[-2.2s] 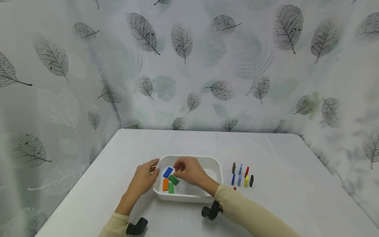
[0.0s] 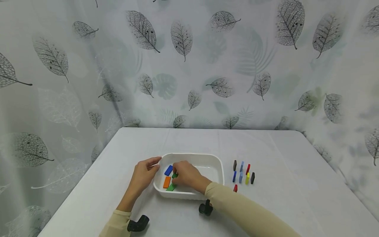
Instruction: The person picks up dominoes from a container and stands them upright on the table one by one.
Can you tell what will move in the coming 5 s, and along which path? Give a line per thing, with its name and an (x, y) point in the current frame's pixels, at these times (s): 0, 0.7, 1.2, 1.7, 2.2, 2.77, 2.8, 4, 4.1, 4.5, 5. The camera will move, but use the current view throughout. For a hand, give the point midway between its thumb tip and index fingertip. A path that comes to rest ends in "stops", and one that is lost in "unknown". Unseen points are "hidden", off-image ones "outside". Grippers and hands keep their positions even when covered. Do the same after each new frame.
dark green domino: (175, 176) (176, 174) (180, 170) (187, 167) (195, 165) (208, 165) (209, 165) (241, 177) (242, 178) (244, 183) (243, 184)
right hand: (175, 179) (176, 177) (178, 173) (186, 171) (195, 168) (208, 168) (209, 168) (241, 179) (242, 180) (244, 183) (243, 186)

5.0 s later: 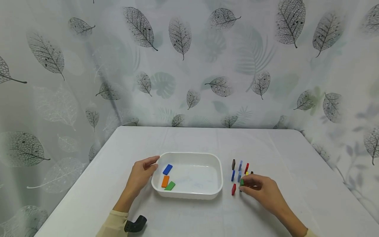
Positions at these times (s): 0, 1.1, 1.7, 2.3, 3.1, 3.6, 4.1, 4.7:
right hand: (242, 186) (241, 187) (242, 188) (242, 183) (207, 170) (189, 171) (174, 178) (167, 186)

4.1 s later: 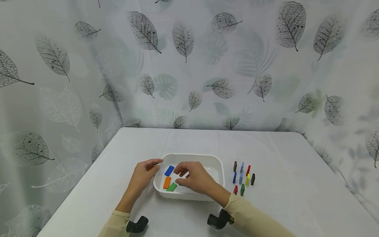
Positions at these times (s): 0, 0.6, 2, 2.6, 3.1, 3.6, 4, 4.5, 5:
light green domino: (172, 187) (172, 187) (173, 184) (175, 181) (178, 176) (184, 172) (189, 170) (199, 168) (208, 167)
right hand: (176, 178) (168, 186) (174, 188) (175, 184) (177, 179) (183, 176) (189, 174) (199, 171) (209, 171)

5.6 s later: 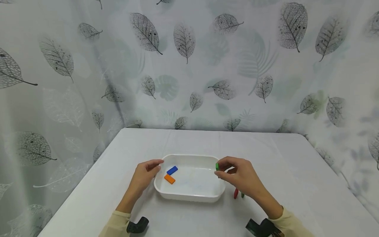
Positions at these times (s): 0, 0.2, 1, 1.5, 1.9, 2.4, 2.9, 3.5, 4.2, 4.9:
light green domino: (217, 167) (221, 167) (237, 173) (245, 178) (250, 184) (251, 187) (250, 190) stops
right hand: (218, 171) (221, 171) (238, 175) (246, 181) (251, 185) (252, 189) stops

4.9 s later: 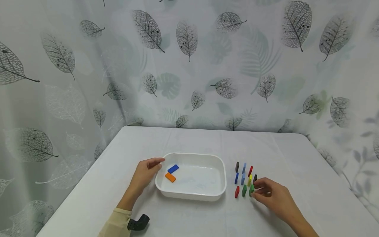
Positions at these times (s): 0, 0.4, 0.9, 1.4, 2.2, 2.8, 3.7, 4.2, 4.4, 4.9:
right hand: (254, 191) (255, 190) (255, 183) (233, 174) (203, 174) (186, 177) (173, 180) stops

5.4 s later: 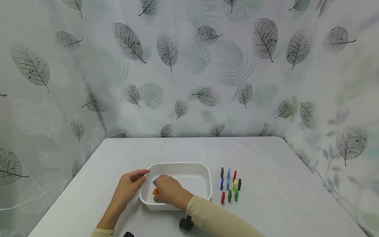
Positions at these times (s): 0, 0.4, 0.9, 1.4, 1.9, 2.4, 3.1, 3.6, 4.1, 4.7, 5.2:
orange domino: (156, 192) (155, 191) (156, 189) (158, 186) (161, 185) (164, 184) (173, 181) (184, 179) (191, 177) (202, 175) (210, 174)
right hand: (160, 195) (160, 194) (160, 193) (161, 190) (161, 189) (164, 187) (172, 185) (182, 182) (189, 180) (202, 180) (209, 178)

